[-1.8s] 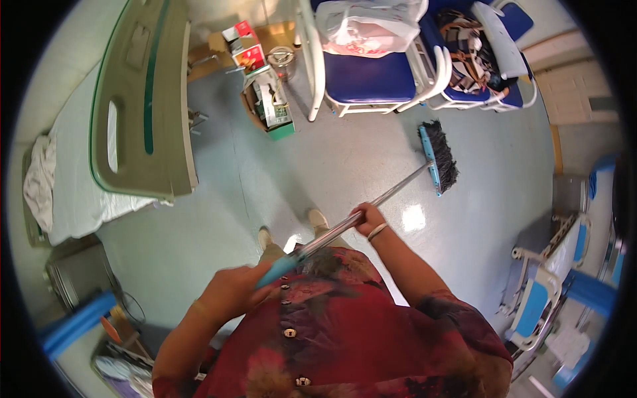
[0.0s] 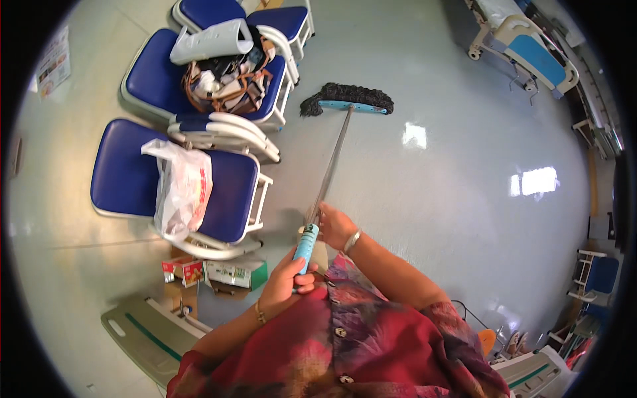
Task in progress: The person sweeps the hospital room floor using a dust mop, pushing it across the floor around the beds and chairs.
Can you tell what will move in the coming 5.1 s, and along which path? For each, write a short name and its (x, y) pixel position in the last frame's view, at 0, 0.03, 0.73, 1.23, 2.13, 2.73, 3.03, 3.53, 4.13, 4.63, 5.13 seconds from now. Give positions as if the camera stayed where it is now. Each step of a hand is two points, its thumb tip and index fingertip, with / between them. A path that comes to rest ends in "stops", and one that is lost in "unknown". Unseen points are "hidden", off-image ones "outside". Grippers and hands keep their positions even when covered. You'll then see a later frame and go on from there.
dust mop with metal pole and blue grip: (331, 166) (331, 161) (345, 32) (372, 59) (399, 197) (406, 299) (402, 331) (427, 288) (430, 159) (391, 114) (392, 208)
left hand: (301, 263)/(309, 251) (305, 250)/(313, 239) (323, 54)/(324, 60) (365, 111)/(366, 119) (386, 218)/(381, 231) (391, 269)/(389, 274) (384, 309)/(382, 314) (410, 272)/(410, 272) (414, 162)/(411, 162) (378, 121)/(376, 123) (378, 188)/(377, 192)
right hand: (321, 205)/(317, 211) (324, 205)/(319, 210) (420, 246)/(419, 247) (404, 184)/(399, 183) (379, 294)/(385, 287) outside outside outside (449, 252)/(451, 263) (396, 174)/(395, 177) (379, 333)/(384, 329)

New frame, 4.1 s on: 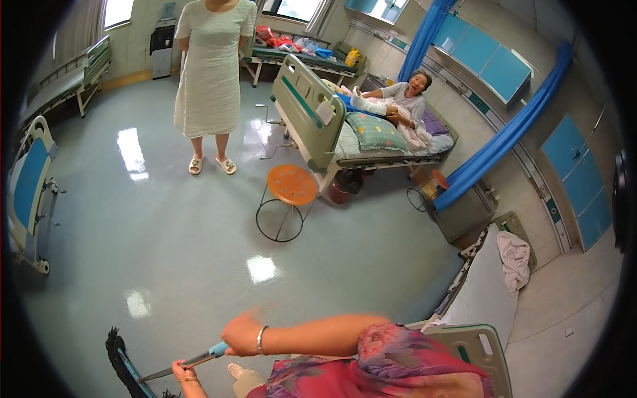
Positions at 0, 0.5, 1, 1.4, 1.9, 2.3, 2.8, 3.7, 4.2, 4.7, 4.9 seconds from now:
dust mop with metal pole and blue grip: (171, 371) outside (230, 380) (311, 339) (286, 344) (227, 381) outside (264, 384) outside outside outside
left hand: (175, 360)/(177, 363) (165, 395)/(168, 396) (217, 376)/(220, 376) (301, 337)/(306, 335) (278, 337)/(282, 336) (222, 371)/(224, 370) (220, 396)/(221, 396) (307, 346)/(312, 345) (225, 393)/(229, 390) outside (213, 393)/(214, 394)
right hand: (234, 352)/(240, 342) (207, 397)/(208, 396) (332, 352)/(326, 348) (419, 295)/(420, 290) (384, 295)/(388, 289) (300, 349)/(303, 339) (282, 384)/(279, 382) (379, 324)/(368, 321) (277, 388)/(265, 382) outside/(233, 395) (284, 384)/(271, 380)

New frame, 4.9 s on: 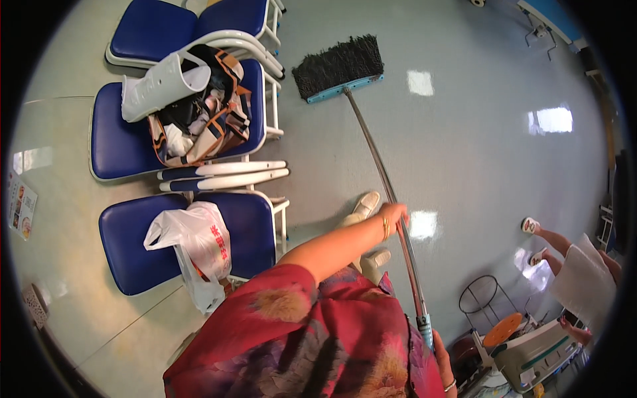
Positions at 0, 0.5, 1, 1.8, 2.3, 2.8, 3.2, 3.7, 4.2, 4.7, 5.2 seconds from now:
dust mop with metal pole and blue grip: (380, 167) (346, 208) (382, 258) (423, 334) (422, 323) (401, 262) (385, 275) (371, 261) (405, 266) (412, 268) (405, 268)
left hand: (406, 213)/(404, 214) (359, 226)/(358, 230) (369, 234)/(366, 242) (406, 276)/(405, 277) (403, 259)/(403, 258) (407, 258)/(407, 260) (389, 272)/(389, 270) (377, 258)/(375, 257) (410, 265)/(411, 266) (418, 262)/(416, 268) (415, 263)/(413, 269)
right hand: (426, 349)/(429, 331) (393, 339)/(397, 327) (388, 375)/(400, 366) outside outside outside outside outside outside outside outside

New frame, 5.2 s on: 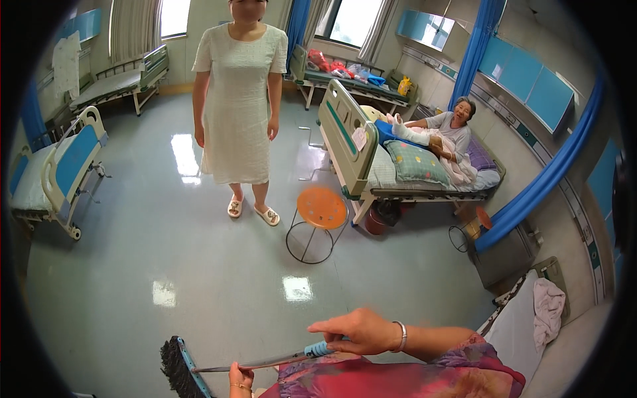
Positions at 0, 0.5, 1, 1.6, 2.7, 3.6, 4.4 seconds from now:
dust mop with metal pole and blue grip: (241, 367) (241, 364) (233, 365) (173, 389) (263, 368) (277, 357) (272, 372)
left hand: (235, 359)/(240, 360) (232, 359)/(240, 362) (261, 344)/(262, 343) (214, 377)/(218, 375) (279, 345)/(282, 346) (287, 338)/(291, 336) (275, 349)/(282, 348)
right hand: (334, 343)/(315, 327) (338, 344)/(321, 330) (375, 321)/(357, 310) (255, 371)/(246, 360) (369, 255)/(357, 256) (384, 231)/(373, 230) (369, 198)/(361, 198)

